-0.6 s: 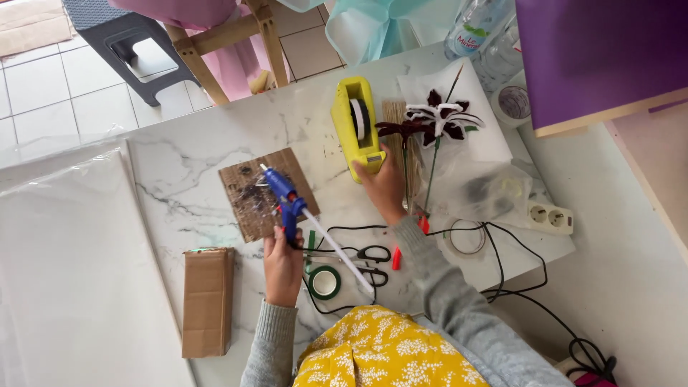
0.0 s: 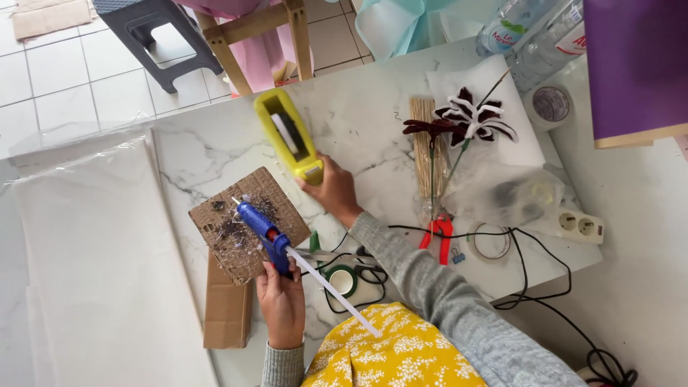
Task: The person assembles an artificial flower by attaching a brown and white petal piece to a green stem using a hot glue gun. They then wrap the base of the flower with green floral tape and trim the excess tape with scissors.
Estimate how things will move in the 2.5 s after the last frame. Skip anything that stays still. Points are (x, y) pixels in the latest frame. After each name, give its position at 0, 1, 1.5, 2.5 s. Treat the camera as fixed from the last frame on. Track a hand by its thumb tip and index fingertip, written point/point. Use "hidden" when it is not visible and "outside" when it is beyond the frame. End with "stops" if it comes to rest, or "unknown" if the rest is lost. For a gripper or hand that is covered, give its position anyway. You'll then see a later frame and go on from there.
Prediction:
blue hot glue gun: (267, 233) (377, 127) (387, 126) (392, 121)
glue-stained cardboard square: (246, 226) (364, 122) (367, 121) (375, 119)
left hand: (265, 264)/(275, 267) (359, 143)/(365, 145) (366, 138)/(360, 149) (367, 152)/(368, 132)
right hand: (296, 180)/(313, 155) (461, 188)/(453, 181) (422, 173)/(413, 153) (412, 176)/(417, 148)

